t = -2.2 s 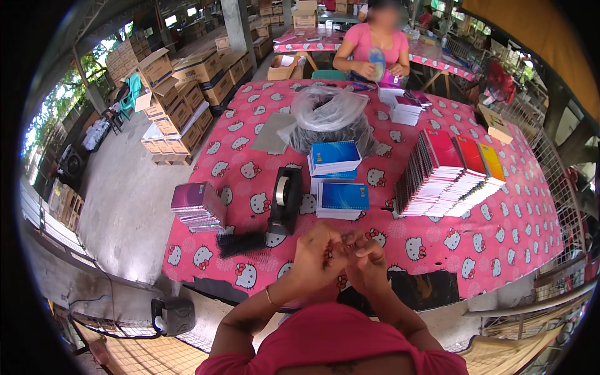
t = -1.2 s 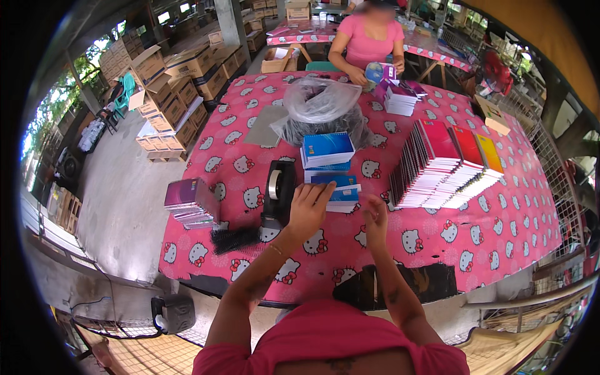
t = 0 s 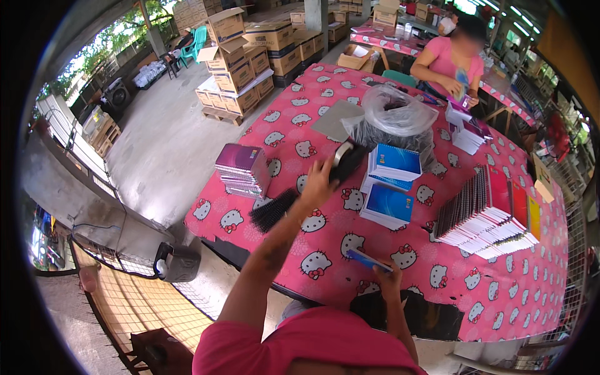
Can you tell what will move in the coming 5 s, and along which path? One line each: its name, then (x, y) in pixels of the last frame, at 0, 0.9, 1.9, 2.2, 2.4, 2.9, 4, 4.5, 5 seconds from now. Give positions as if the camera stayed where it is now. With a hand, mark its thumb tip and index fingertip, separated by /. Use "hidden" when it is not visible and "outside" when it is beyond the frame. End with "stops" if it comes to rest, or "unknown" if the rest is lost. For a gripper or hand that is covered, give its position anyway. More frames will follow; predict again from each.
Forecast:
black tape dispenser: (344, 162) (331, 157) stops
small blue notebook: (369, 261) (365, 261) (380, 246) (370, 254) (362, 254) (376, 267) (387, 252) (402, 246) (404, 249)
left hand: (335, 183)/(329, 153) (294, 223)/(294, 217) (358, 237)/(357, 219) (357, 249)/(357, 240) (352, 247)/(349, 240) (363, 260)/(359, 253) (353, 229)/(358, 217) (372, 223)/(379, 212) (369, 224)/(378, 215)
right hand: (375, 268)/(377, 261) (368, 269)/(368, 260) (383, 254)/(383, 246) (409, 275)/(417, 263) (462, 344)/(466, 342) (411, 304)/(428, 302) (390, 259)/(393, 249) (408, 251)/(411, 238) (408, 256)/(410, 243)

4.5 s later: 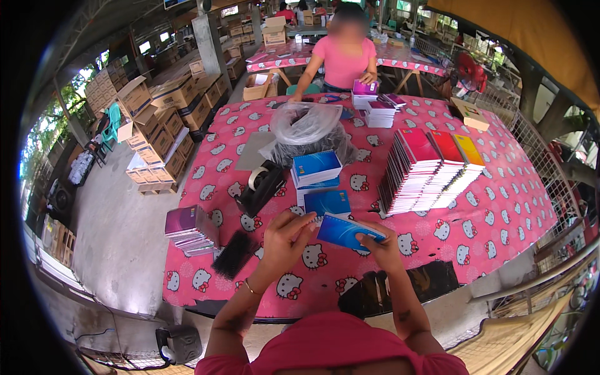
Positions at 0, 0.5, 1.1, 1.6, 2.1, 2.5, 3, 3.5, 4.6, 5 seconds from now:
bundle of black spiral coils: (234, 255) (234, 255) (234, 255) (234, 255) (234, 255) (234, 255) (234, 255) (234, 255) (222, 281) (222, 258)
small blue notebook: (350, 233) (350, 235) (358, 236) (354, 243) (361, 235) (357, 228) (338, 238) (356, 266) (350, 270) (352, 251)
short stack of blue notebooks: (327, 204) (327, 204) (327, 204) (327, 204) (327, 204) (327, 204) (324, 207) (312, 236) stops
small blue notebook: (327, 202) (327, 202) (327, 202) (327, 202) (327, 202) (327, 202) (325, 205) (331, 229) stops
left hand: (311, 227)/(312, 215) (310, 228)/(312, 217) (321, 233)/(323, 219) (322, 230)/(322, 232) (317, 248)/(318, 248) (306, 235)/(305, 229) (304, 211)/(310, 211) (300, 247)/(290, 240) (240, 291)/(211, 276) (236, 257)/(230, 249)
right hand: (359, 236)/(356, 223) (360, 240)/(356, 228) (367, 245)/(359, 230) (362, 250)/(357, 237) (368, 242)/(367, 230) (368, 226)/(360, 221) (349, 234)/(342, 228) (370, 264)/(361, 257) (367, 270)/(356, 263) (364, 253)/(357, 244)

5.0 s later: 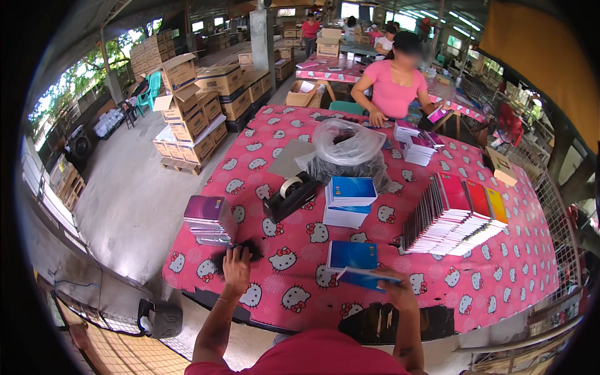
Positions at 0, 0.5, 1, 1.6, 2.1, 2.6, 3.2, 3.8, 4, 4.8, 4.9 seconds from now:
small blue notebook: (367, 279) (354, 255) stops
left hand: (250, 257)/(246, 248) (265, 254)/(262, 245) (333, 246)/(334, 234) (326, 244)/(330, 230) (325, 245)/(327, 233) (325, 244)/(329, 233) (325, 244)/(329, 234) (326, 242)/(328, 235) (326, 242)/(327, 234) (322, 243)/(325, 237) (320, 242)/(323, 235)
right hand: (378, 285)/(375, 274) (362, 256)/(360, 245) (362, 255)/(361, 246) (341, 245)/(342, 237) stops

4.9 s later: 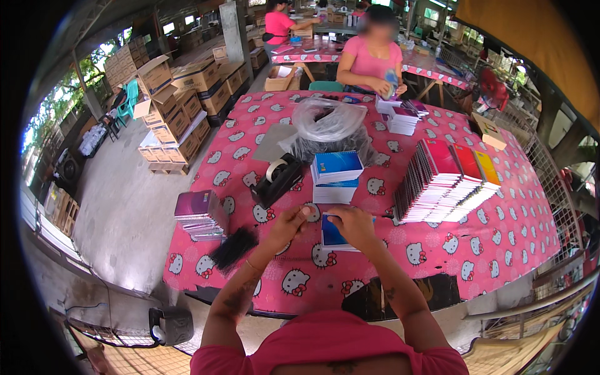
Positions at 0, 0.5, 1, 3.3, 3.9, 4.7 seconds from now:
black spiral coil: hidden hidden (323, 215) (353, 222) (344, 216) (341, 216)
left hand: (310, 221)/(312, 214) (297, 232)/(295, 221) (314, 221)/(315, 212) (346, 235)/(333, 203) (352, 247)/(344, 218) (362, 245)/(362, 220)
right hand: (330, 219)/(331, 213) (332, 219)/(333, 213) (332, 220)/(332, 215) (354, 231)/(351, 220) stops

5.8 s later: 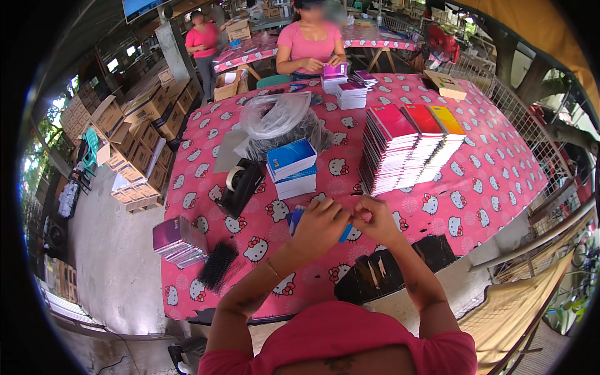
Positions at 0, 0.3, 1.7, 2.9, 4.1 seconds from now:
small blue notebook: (326, 225) (338, 224) (396, 233) stops
small blue notebook: hidden (297, 222) (314, 219) (316, 220) (311, 222)
left hand: (346, 223)/(345, 214) (357, 228)/(358, 219) (297, 218)/(289, 196) (306, 224)/(302, 201) (284, 217)/(282, 208)
right hand: (355, 218)/(360, 212) (372, 223)/(374, 218) (325, 218)/(326, 200) (322, 219)/(322, 204) (322, 219)/(317, 210)

